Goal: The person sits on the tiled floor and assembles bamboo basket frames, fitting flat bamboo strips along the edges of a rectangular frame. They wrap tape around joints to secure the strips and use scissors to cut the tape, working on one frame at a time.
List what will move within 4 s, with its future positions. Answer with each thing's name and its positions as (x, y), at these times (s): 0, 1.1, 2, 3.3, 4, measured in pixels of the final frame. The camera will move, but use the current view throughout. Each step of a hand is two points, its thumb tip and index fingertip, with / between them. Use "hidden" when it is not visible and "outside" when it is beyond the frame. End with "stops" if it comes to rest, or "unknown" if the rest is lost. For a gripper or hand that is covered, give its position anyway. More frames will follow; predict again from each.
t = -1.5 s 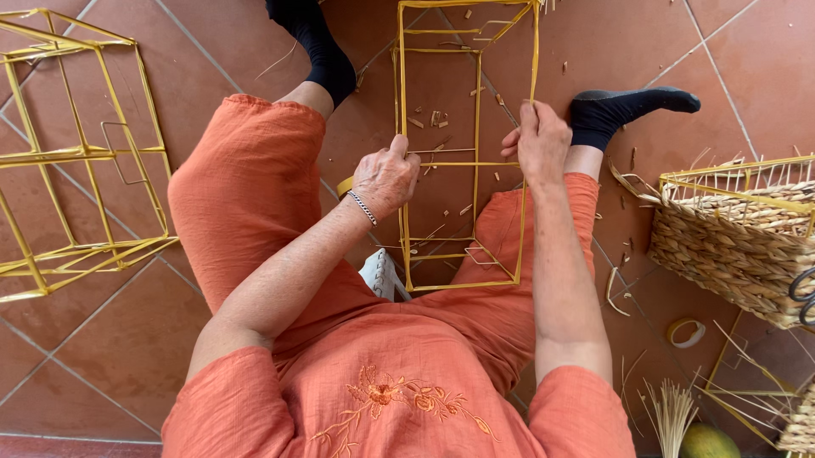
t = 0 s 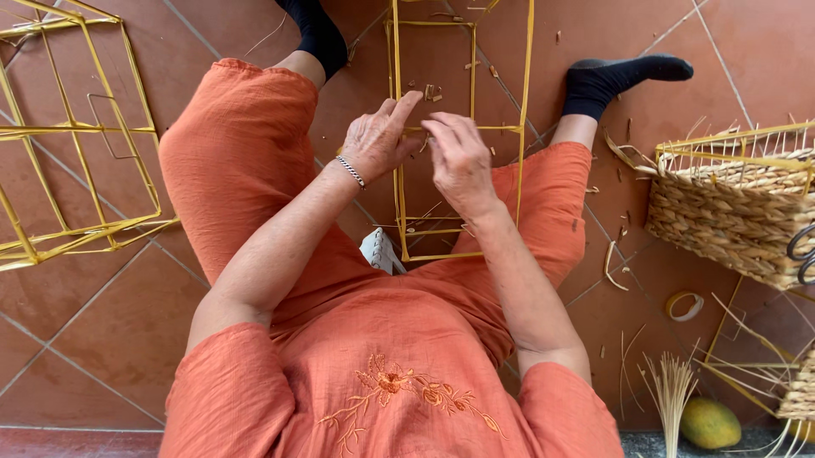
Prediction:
yellow rectangular basket frame: (458, 125) (463, 108) (463, 95) (450, 102) (454, 96)
roll of yellow tape: hidden (321, 110) hidden (406, 92) (303, 67)
left hand: (410, 143)/(414, 97) (392, 128)/(386, 124) (399, 122)/(367, 133) (421, 78)/(402, 92) (380, 83)/(349, 67)
right hand: (435, 142)/(430, 124) (409, 123)/(414, 121) (406, 112)/(420, 119) (511, 110)/(511, 106) (512, 104)/(510, 102)

